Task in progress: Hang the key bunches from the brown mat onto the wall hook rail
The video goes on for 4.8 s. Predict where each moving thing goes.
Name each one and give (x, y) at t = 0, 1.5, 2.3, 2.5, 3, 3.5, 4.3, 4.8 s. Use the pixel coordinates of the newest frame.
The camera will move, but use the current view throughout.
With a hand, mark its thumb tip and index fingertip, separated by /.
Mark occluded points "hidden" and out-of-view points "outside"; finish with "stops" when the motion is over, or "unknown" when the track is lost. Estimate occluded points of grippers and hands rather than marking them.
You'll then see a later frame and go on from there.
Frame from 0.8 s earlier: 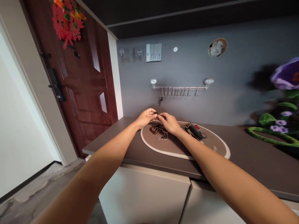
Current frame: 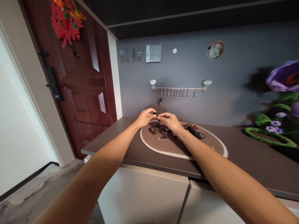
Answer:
small key bunch with black-headed keys: (156, 116) (165, 104) (165, 98) (164, 100) stops
left hand: (156, 116)/(156, 114) (156, 117)/(157, 119) (156, 117)/(156, 120) (156, 117)/(156, 120) (156, 118)/(156, 120) (158, 121)/(158, 122) (157, 127)/(158, 126) (156, 124)/(157, 125)
right hand: (158, 116)/(158, 117) (167, 98)/(168, 102) (168, 94)/(168, 95) (168, 95)/(167, 96) (167, 98)/(166, 98) (167, 103)/(167, 101) (165, 122)/(163, 120) (164, 123)/(161, 123)

